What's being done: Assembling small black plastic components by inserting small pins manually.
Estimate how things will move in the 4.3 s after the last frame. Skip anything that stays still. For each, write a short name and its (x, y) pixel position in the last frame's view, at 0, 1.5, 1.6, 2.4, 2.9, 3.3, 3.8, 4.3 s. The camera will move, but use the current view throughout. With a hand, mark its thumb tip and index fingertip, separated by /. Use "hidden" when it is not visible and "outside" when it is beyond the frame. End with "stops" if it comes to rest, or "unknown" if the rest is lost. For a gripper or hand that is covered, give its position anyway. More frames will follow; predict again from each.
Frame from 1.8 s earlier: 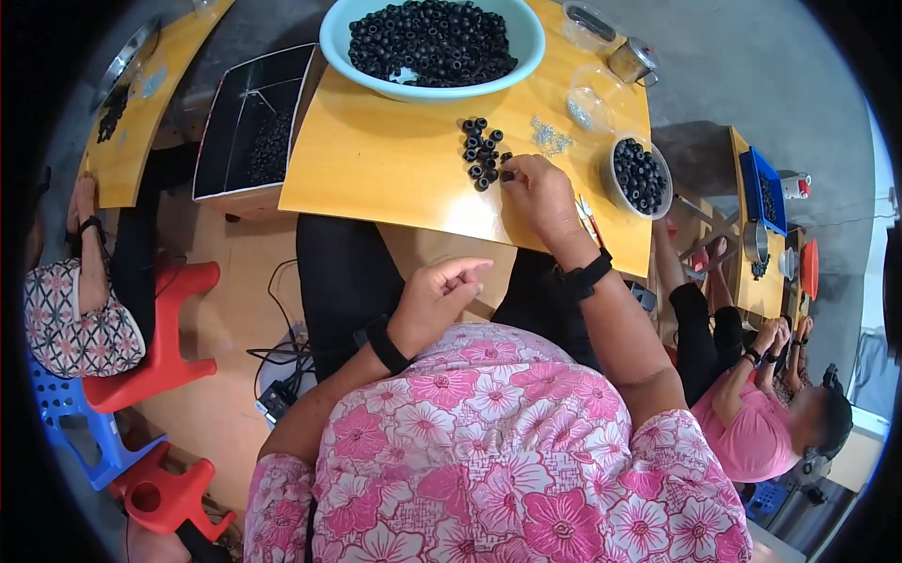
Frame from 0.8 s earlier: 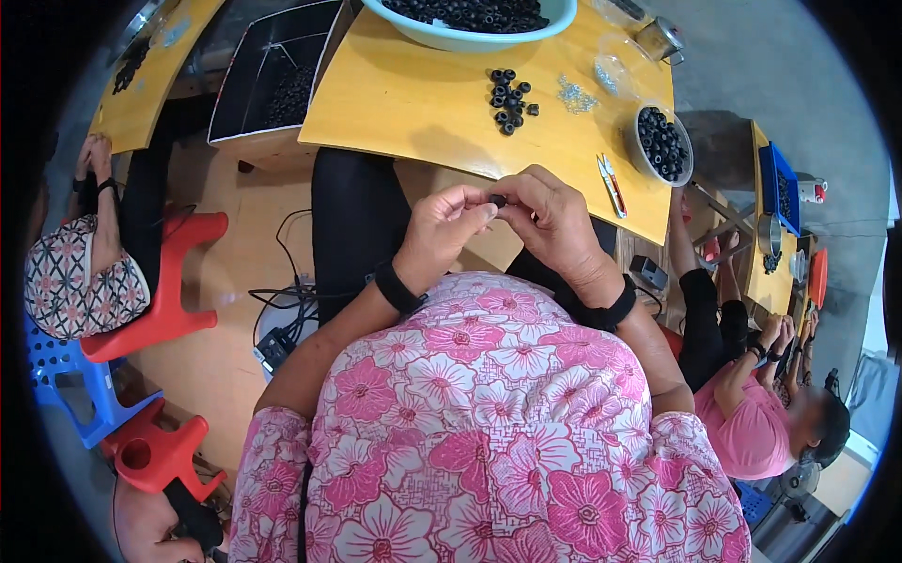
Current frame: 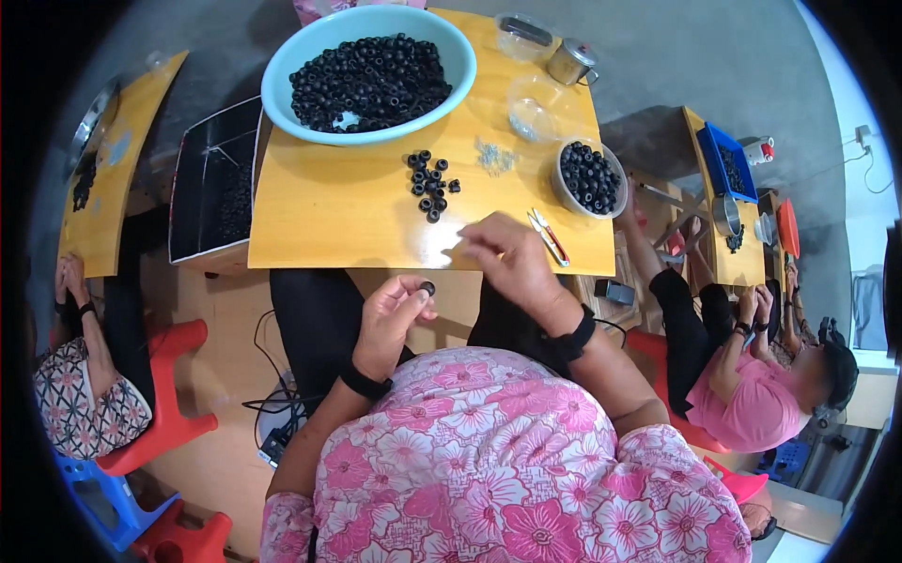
small metal pin: hidden hidden hidden hidden hidden (445, 266) (441, 278) (438, 292)
right hand: (466, 252)/(468, 239) (529, 193)/(528, 178) (527, 192)/(526, 178) (508, 186)/(513, 181) (505, 195)/(507, 190) (457, 267)/(457, 257) (454, 298)/(444, 287) (456, 297)/(435, 279)

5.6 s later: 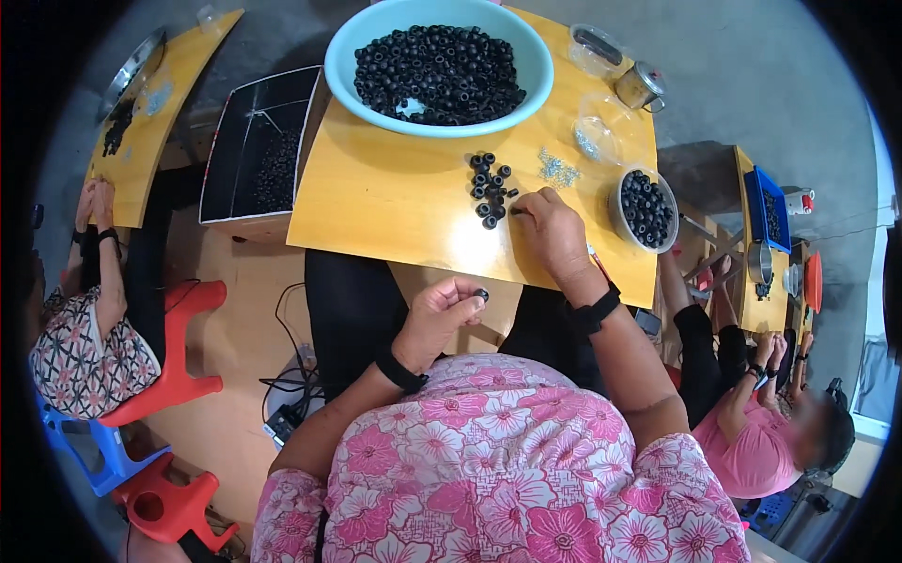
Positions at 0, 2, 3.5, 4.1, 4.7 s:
black plastic cap: (481, 294) (482, 306) (484, 316) (475, 305) (485, 304)
small black plastic insert: (517, 211) (489, 311) hidden hidden hidden
left hand: (477, 303)/(484, 293) (481, 313)/(481, 305) (477, 325)/(478, 314) (483, 321)/(484, 280) (497, 329)/(500, 283)
right hand: (522, 218)/(521, 209) (500, 312)/(493, 303) (499, 307)/(488, 321) (484, 317)/(470, 299) (493, 318)/(485, 295)

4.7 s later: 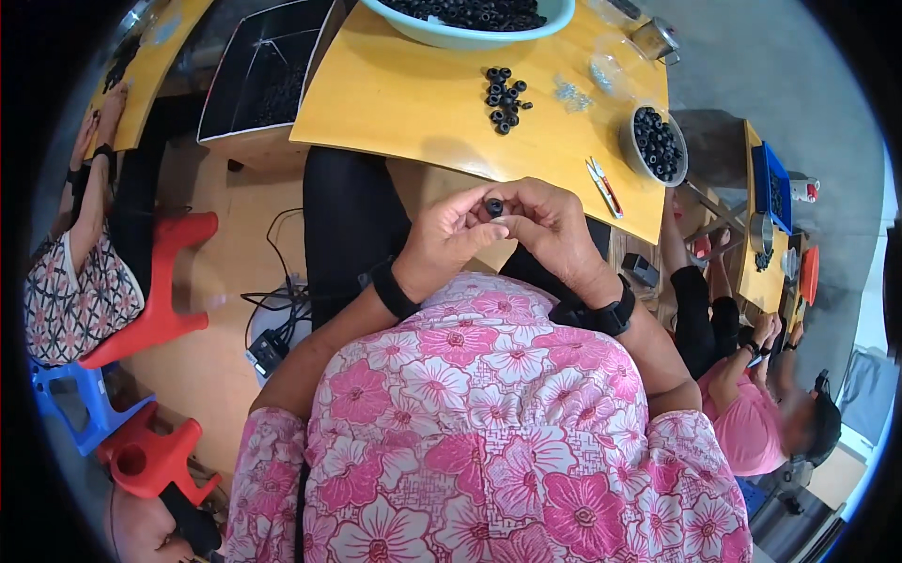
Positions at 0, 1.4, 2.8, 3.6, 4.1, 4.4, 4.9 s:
black plastic cap: (495, 207) hidden (491, 212) (495, 206) (505, 205) (603, 145) hidden
left hand: (507, 231)/(512, 186) (488, 226)/(488, 209) (483, 222)/(485, 207) (503, 235)/(501, 183) (512, 232)/(511, 184) (480, 228)/(483, 181) (480, 225)/(492, 196)
right hand: (501, 224)/(494, 200) (508, 200)/(492, 224) (509, 202)/(493, 222) (500, 224)/(492, 202) (506, 225)/(497, 204) (595, 155)/(600, 147) (668, 135)/(676, 127)

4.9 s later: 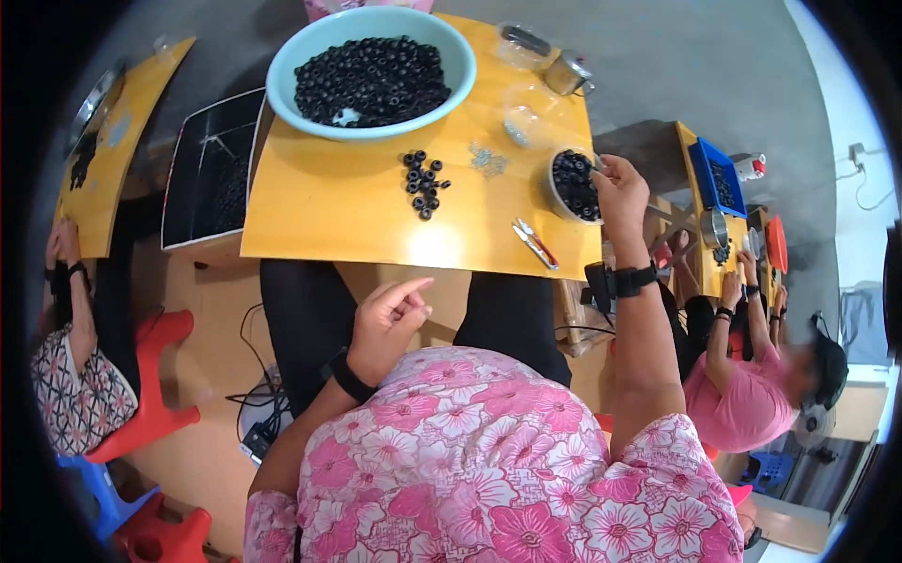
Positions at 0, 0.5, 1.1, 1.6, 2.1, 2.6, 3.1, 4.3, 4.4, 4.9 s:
black plastic cap: (424, 214) (424, 214) (424, 214) (422, 218) (416, 253) (409, 272) (411, 281) (425, 285) (426, 286) (415, 281)
left hand: (422, 310)/(428, 281) (430, 310)/(438, 284) (428, 307)/(436, 281) (429, 308)/(437, 282) (408, 278)/(410, 256) (410, 277)/(414, 265) (407, 287)/(419, 279) (422, 294)/(428, 287) (422, 295)/(428, 288) (414, 286)/(422, 274)
right hand: (593, 172)/(600, 160) (464, 197)/(460, 182) (449, 214)/(443, 198) (435, 226)/(435, 212) (429, 261)/(426, 245) (428, 279)/(421, 262) (424, 281)/(411, 270) (500, 192)/(500, 189) (497, 194)/(496, 192) (476, 219)/(474, 216)

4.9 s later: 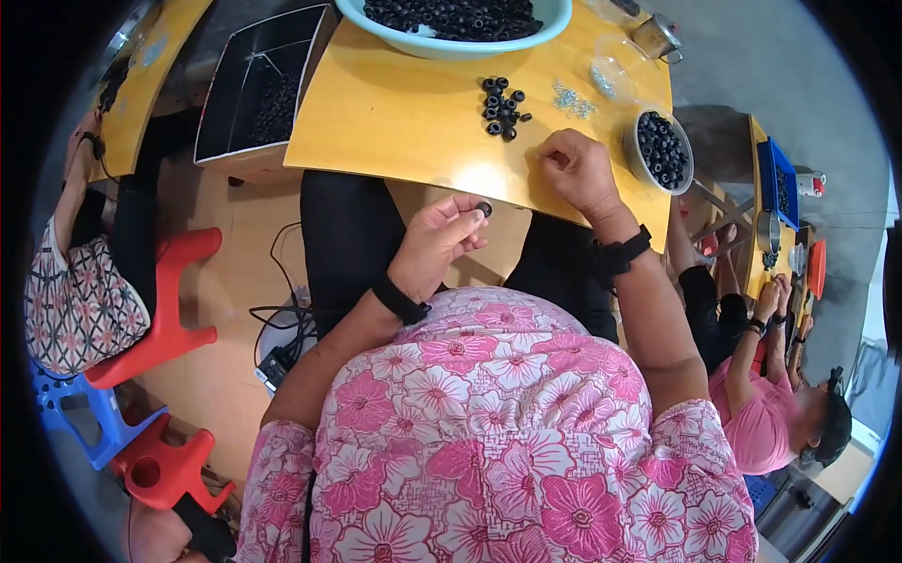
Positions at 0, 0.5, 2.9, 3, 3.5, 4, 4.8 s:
small black plastic insert: (526, 117) (526, 117) (525, 123) (528, 122) (509, 188) (495, 217) (493, 217)
small metal pin: (541, 156) (493, 207) hidden hidden hidden hidden hidden
right hand: (549, 159)/(548, 156) (504, 210)/(499, 201) (535, 132)/(533, 118) (536, 131)/(533, 120) (518, 195)/(513, 188) (505, 220)/(504, 214) (506, 213)/(498, 206)

